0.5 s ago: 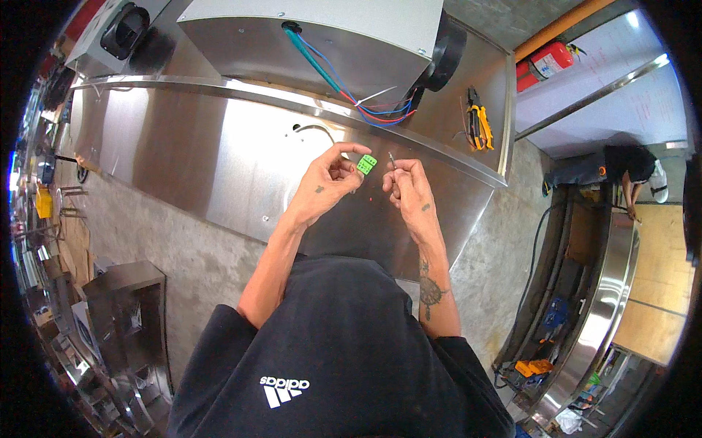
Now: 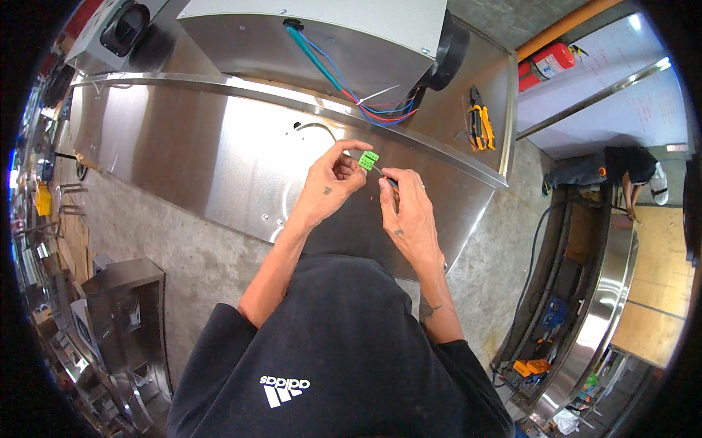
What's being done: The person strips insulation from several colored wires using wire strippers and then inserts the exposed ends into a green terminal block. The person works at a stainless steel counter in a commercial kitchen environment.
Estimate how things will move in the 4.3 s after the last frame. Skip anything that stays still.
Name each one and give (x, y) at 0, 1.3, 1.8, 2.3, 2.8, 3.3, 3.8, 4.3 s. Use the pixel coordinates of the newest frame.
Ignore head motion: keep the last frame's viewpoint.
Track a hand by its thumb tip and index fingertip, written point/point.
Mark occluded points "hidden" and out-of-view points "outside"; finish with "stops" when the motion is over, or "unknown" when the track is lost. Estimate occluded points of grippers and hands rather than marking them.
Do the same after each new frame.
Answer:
right hand: (383, 185)/(388, 173) (383, 187)/(386, 173) (383, 181)/(393, 179) (386, 183)/(395, 183) (387, 179)/(397, 187) (385, 177)/(398, 187) (382, 178)/(392, 185) (387, 180)/(394, 181)

